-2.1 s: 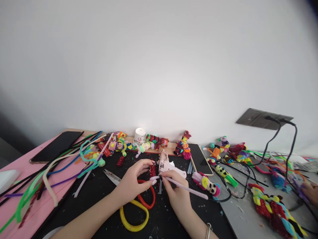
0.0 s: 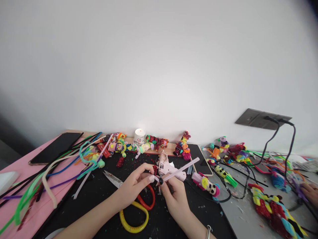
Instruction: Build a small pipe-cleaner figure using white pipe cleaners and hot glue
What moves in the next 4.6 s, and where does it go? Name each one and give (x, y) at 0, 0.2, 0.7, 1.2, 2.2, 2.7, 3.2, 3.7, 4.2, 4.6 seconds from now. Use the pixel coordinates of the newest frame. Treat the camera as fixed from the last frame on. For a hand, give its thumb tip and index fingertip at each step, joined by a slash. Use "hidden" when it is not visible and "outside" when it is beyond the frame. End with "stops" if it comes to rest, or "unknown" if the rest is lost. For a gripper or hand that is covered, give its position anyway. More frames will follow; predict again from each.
pale pinkish-white pipe cleaner with coiled end: (173, 175) (173, 175) (171, 167) (152, 156) (146, 147) stops
pale pink hot glue gun: (167, 167) (167, 167) (167, 167) (165, 166) (168, 172) (166, 173) (165, 174) stops
left hand: (154, 176)/(153, 177) (154, 176)/(153, 177) (156, 183)/(156, 186) (146, 164)/(146, 165) (143, 159)/(142, 158) stops
right hand: (162, 180)/(159, 189) (162, 180)/(160, 189) (162, 180)/(162, 191) (175, 170)/(173, 159) (161, 178)/(158, 168) (160, 180)/(156, 172) (160, 182)/(155, 175) (159, 183)/(154, 179) (161, 182)/(157, 174) (160, 183)/(156, 183)

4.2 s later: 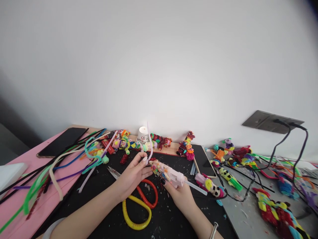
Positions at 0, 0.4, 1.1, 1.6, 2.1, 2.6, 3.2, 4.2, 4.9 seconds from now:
pale pinkish-white pipe cleaner with coiled end: (151, 146) (150, 145) (151, 145) (151, 145) (150, 145) (147, 147) (175, 167) (159, 195) (154, 197)
pale pink hot glue gun: (169, 174) (168, 175) (170, 174) (169, 174) (166, 175) (173, 163) (171, 166) stops
left hand: (148, 159)/(146, 158) (149, 159)/(146, 158) (149, 159)/(145, 158) (148, 159)/(145, 158) (148, 158)/(145, 157) (146, 156)/(143, 156) (159, 180)/(160, 183) (151, 162)/(150, 163) (152, 164)/(151, 165)
right hand: (164, 181)/(161, 173) (164, 182)/(159, 181) (164, 181)/(160, 178) (164, 181)/(159, 178) (163, 183)/(161, 185) (175, 172)/(174, 162) (171, 177)/(170, 171) (156, 194)/(148, 181) (153, 198)/(143, 181)

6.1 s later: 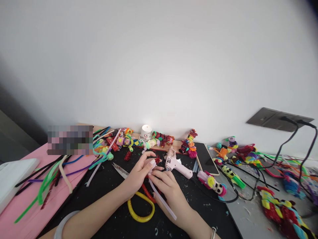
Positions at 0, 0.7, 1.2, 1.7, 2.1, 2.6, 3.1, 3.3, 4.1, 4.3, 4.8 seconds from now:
pale pinkish-white pipe cleaner with coiled end: (157, 193) (155, 194) (154, 194) (154, 193) (168, 189) (185, 183) (184, 178) (184, 178) (179, 182) (172, 189) (170, 191)
left hand: (155, 160)/(155, 156) (157, 162)/(157, 158) (156, 162)/(159, 158) (156, 161)/(159, 157) (155, 159)/(158, 153) (162, 174)/(162, 162) (163, 182)/(164, 171) (162, 180)/(163, 171) (159, 167)/(156, 165) stops
right hand: (156, 193)/(147, 177) (155, 193)/(145, 177) (155, 191)/(144, 177) (155, 191)/(145, 177) (163, 184)/(158, 174) (169, 173)/(168, 174) (170, 170)/(170, 175) (170, 171)/(170, 177) (167, 176)/(164, 180) (165, 182)/(159, 180) (163, 183)/(155, 179)

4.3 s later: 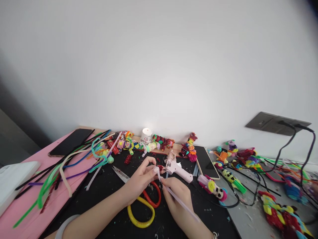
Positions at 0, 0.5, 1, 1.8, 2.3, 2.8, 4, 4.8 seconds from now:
pale pinkish-white pipe cleaner with coiled end: (172, 193) (171, 195) (178, 172) (180, 172) (179, 171) (164, 161) (157, 151) (159, 151)
left hand: (159, 167)/(155, 166) (159, 169)/(156, 166) (163, 175)/(158, 173) (161, 171)/(158, 171) (165, 182)/(162, 181) (161, 174)/(158, 173) (153, 160)/(151, 158) (154, 161)/(151, 161)
right hand: (165, 186)/(159, 184) (163, 186)/(156, 182) (172, 174)/(171, 180) (171, 174)/(171, 182) (177, 171)/(177, 181) (182, 168)/(178, 167) (174, 174)/(170, 170) (171, 175)/(171, 179)

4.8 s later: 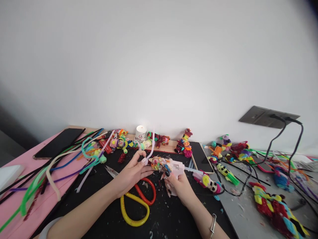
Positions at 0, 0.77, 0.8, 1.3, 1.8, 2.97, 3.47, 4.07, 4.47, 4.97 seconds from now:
pale pinkish-white pipe cleaner with coiled end: (153, 149) (149, 147) (149, 147) (146, 144) (147, 145) (148, 144) (145, 142) (170, 160) (174, 172) (169, 189)
left hand: (148, 159)/(145, 159) (146, 157)/(144, 155) (146, 157)/(144, 155) (145, 156)/(142, 154) (145, 157)/(143, 155) (146, 157)/(143, 156) (144, 155)/(141, 153) (154, 174)/(156, 176) (153, 170)/(154, 171) (151, 165)/(151, 166)
right hand: (165, 172)/(166, 176) (162, 175)/(160, 173) (162, 175)/(160, 172) unknown

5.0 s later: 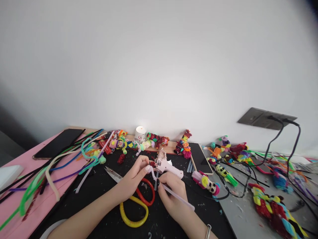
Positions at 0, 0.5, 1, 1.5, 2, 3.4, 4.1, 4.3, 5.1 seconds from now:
pale pinkish-white pipe cleaner with coiled end: (168, 189) (161, 197) (160, 197) (162, 190) (166, 175) (166, 185) (168, 177) (169, 181) (164, 192)
left hand: (150, 165)/(150, 166) (151, 168)/(151, 168) (153, 171)/(153, 171) (151, 165)/(151, 162) (154, 173)/(153, 164) (153, 170)/(150, 169) (154, 175)/(149, 171) (153, 170)/(150, 169) (153, 171)/(150, 169)
right hand: (161, 182)/(157, 188) (155, 187)/(149, 190) (151, 184)/(146, 188) (155, 182)/(150, 183) (161, 177)/(159, 183) (159, 181)/(155, 187) (163, 177)/(159, 180) (162, 179)/(158, 183) (156, 186)/(151, 191)

